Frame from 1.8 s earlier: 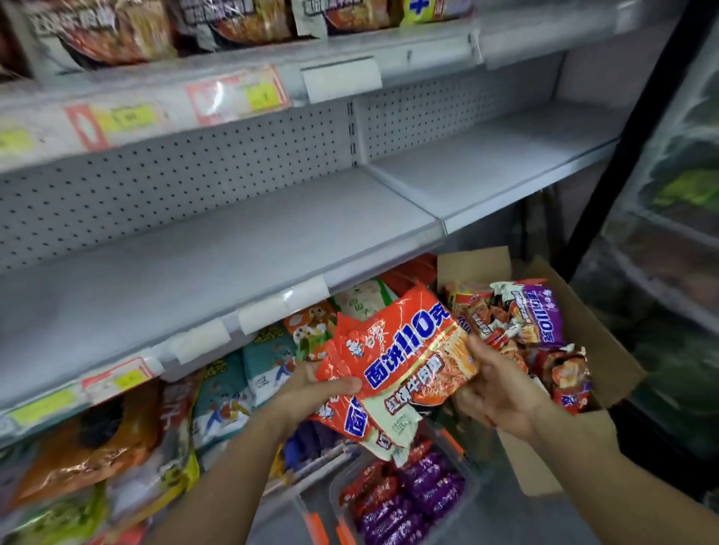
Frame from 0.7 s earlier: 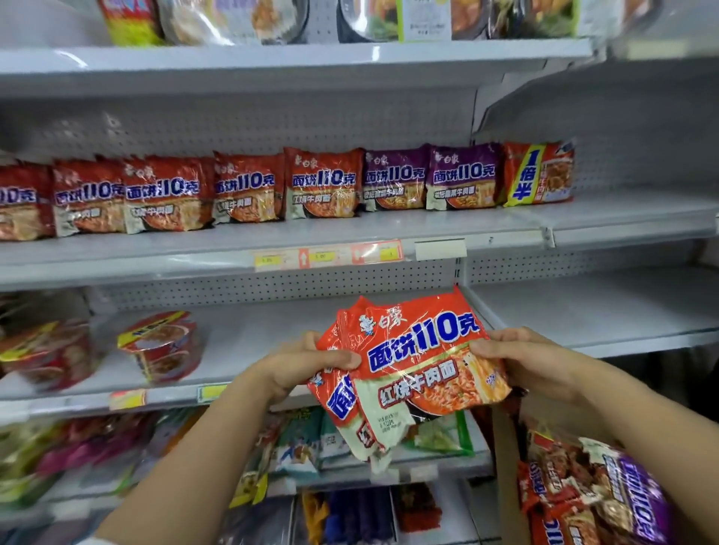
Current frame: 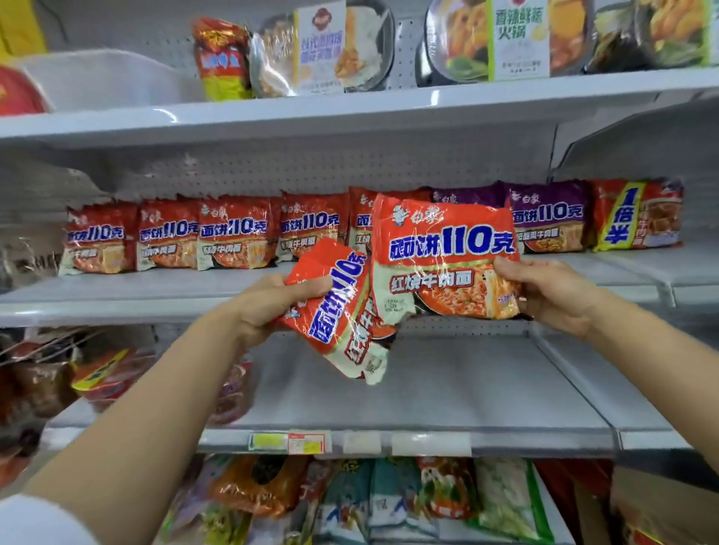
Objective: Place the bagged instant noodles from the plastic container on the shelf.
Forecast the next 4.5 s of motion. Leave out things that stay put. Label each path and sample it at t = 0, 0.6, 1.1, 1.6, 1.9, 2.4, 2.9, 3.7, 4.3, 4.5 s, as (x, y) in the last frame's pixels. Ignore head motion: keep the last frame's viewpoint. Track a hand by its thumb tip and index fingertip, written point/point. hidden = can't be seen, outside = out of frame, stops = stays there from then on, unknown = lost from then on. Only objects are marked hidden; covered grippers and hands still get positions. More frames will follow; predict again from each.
red instant noodle bag: (444, 258) (393, 223) (384, 225) (375, 219) stops
red instant noodle bag: (339, 309) (268, 250) (272, 237) (294, 223) (304, 222) (313, 217) (300, 222) stops
left hand: (336, 295)/(334, 291) (264, 236)/(270, 239) (259, 228)/(269, 229) (284, 218)/(290, 216) (298, 217)/(302, 212) (288, 204)/(266, 184) (297, 258)/(305, 245) (307, 253)/(323, 239) (306, 257)/(337, 239) (316, 263)/(333, 238)
right hand: (493, 267)/(483, 267) (409, 225)/(416, 225) (396, 232)/(405, 226) (364, 193)/(381, 186) (328, 231)/(328, 218) (326, 231)/(336, 219) (308, 237)/(329, 239) (367, 257)/(364, 229) (394, 252)/(370, 227) (389, 253)/(373, 232)

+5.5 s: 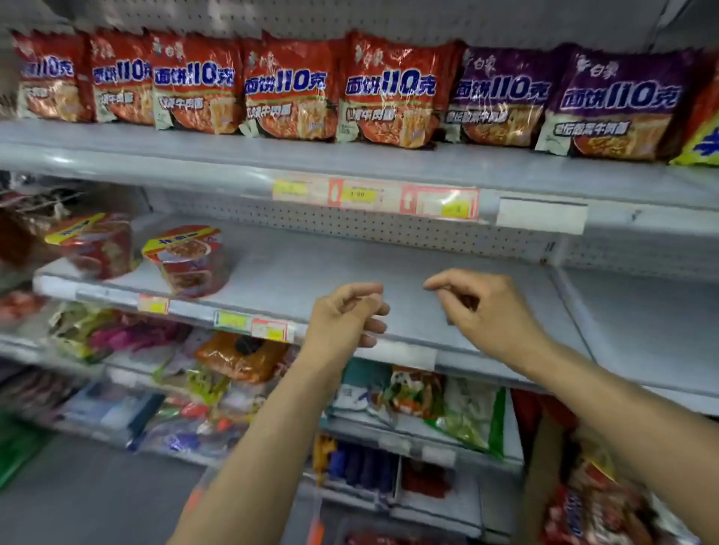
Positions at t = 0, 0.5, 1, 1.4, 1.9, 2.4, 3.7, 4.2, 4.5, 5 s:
red instant noodle bag: hidden outside outside outside outside outside (397, 523) (321, 511) (301, 502) (249, 477)
red instant noodle bag: hidden (375, 542) (375, 542) (375, 542) (375, 542) (376, 544) outside outside outside (101, 498)
left hand: (374, 297)/(383, 288) (365, 457)/(371, 452) outside outside (386, 540)/outside (387, 541)/outside outside (290, 504)/(303, 510) (225, 482)/(262, 477) (185, 471)/(230, 458)
right hand: (439, 289)/(422, 286) (431, 453)/(418, 449) outside outside (429, 538)/outside (428, 538)/outside (398, 525)/(398, 508) (364, 538)/(346, 489) (352, 543)/(318, 489) (288, 459)/(263, 419)

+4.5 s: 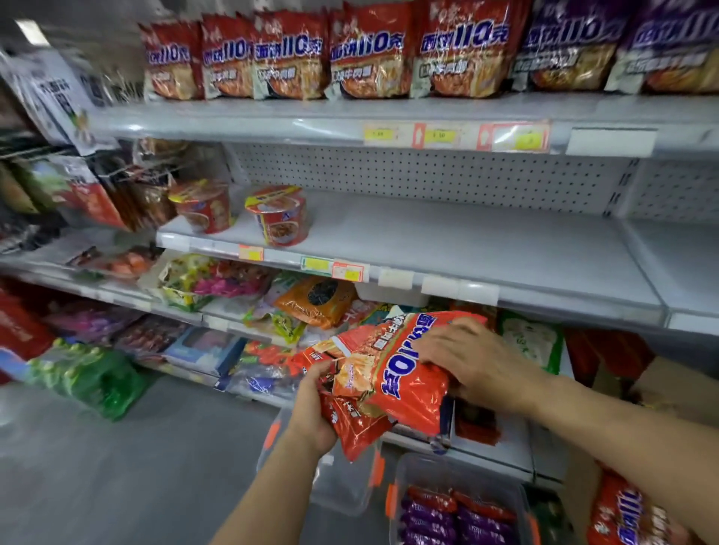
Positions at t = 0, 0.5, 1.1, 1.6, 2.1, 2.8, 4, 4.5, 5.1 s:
red instant noodle bag: (402, 365) (373, 332) (333, 266) (375, 256) (393, 170) (459, 39) (456, 44) (463, 44) (463, 44)
red instant noodle bag: (346, 410) (284, 331) (240, 303) (278, 292) (305, 219) (319, 133) (313, 69) (333, 59) (351, 43)
left hand: (338, 359)/(360, 364) (329, 323)/(346, 334) (293, 279)/(302, 279) (298, 267)/(314, 272) (316, 181)/(321, 196) (299, 93)/(308, 120) (294, 35)/(309, 52) (303, 31)/(321, 42) (299, 43)/(310, 50)
right hand: (441, 399)/(416, 354) (398, 323)/(383, 290) (375, 276)/(374, 281) (430, 236)/(420, 234) (421, 175)/(415, 178) (479, 52)/(487, 39) (470, 53)/(493, 37) (403, 76)/outside (368, 41)/(372, 38)

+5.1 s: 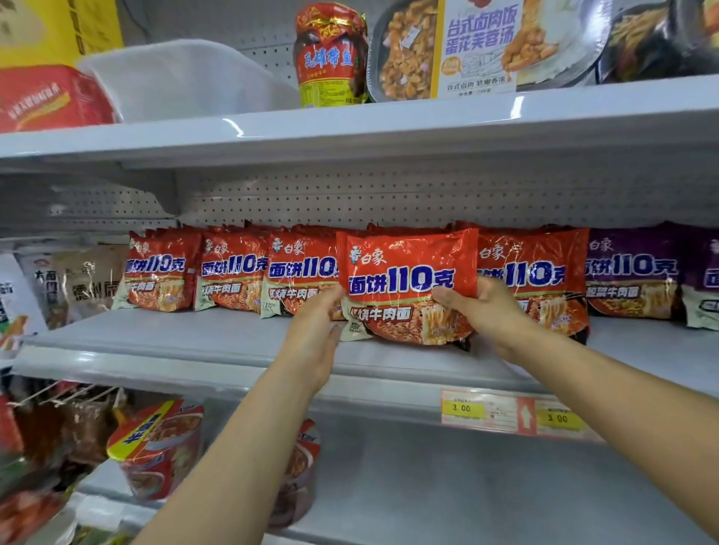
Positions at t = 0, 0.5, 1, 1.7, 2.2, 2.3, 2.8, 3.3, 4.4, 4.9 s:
left hand: (345, 291)/(356, 293) (387, 331)/(372, 303) (391, 323)/(371, 291) (428, 329)/(426, 328) outside outside outside outside outside outside
right hand: (432, 289)/(433, 283) (421, 281)/(444, 292) (428, 280)/(478, 248) (495, 320)/(519, 328) outside outside outside outside outside outside

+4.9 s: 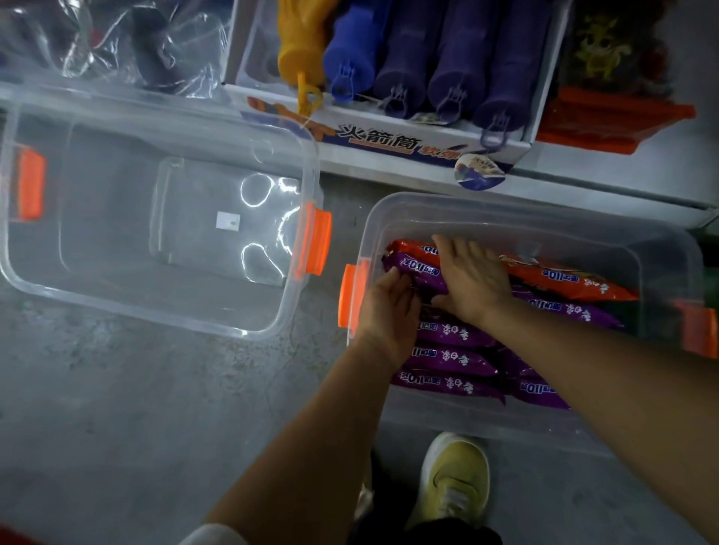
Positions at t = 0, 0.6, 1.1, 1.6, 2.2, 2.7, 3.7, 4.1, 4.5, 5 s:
left hand: (402, 274)/(406, 271) (407, 302)/(412, 286) (367, 247)/(383, 211) unknown
right hand: (430, 299)/(438, 234) (443, 302)/(450, 237) (674, 284)/(617, 189) unknown

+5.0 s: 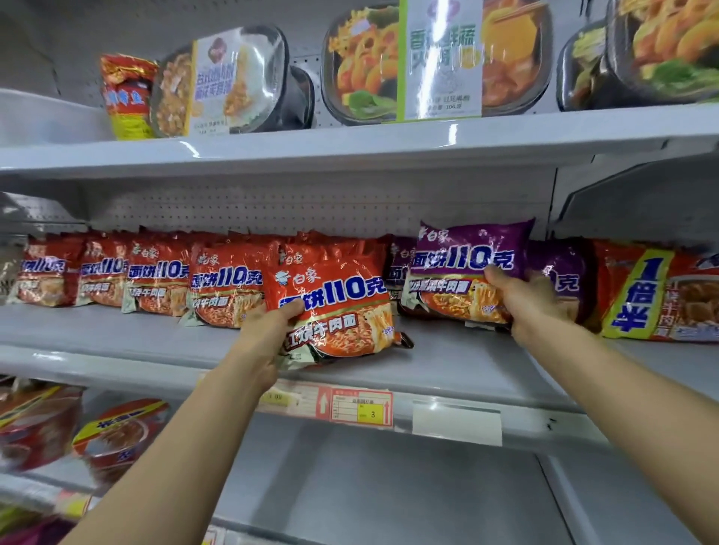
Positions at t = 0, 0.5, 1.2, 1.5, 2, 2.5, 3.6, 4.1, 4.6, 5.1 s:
purple instant noodle bag: (464, 273) (424, 281) (427, 280) (418, 279) (418, 279) (418, 279) (418, 279) (418, 279) hidden hidden
red instant noodle bag: (334, 306) (327, 310) (331, 310) (353, 312) (513, 302) (593, 311) (275, 294) (182, 292) (65, 293) (64, 270)
left hand: (307, 303)/(302, 305) (303, 305)/(299, 308) (305, 304)/(302, 306) (328, 304)/(324, 306) (489, 298)/(471, 293) (532, 282)/(538, 301) (218, 336)/(227, 287) (119, 333)/(121, 303) (1, 331)/(6, 310) (25, 297)/(38, 280)
right hand: (483, 265)/(498, 269) (434, 281)/(454, 280) (448, 293)/(444, 288) (425, 272)/(420, 292) (555, 313)/(553, 302) (646, 320)/(635, 306) (302, 303)/(317, 295) (217, 295)/(222, 302) (105, 293)/(117, 299) (104, 285)/(100, 275)

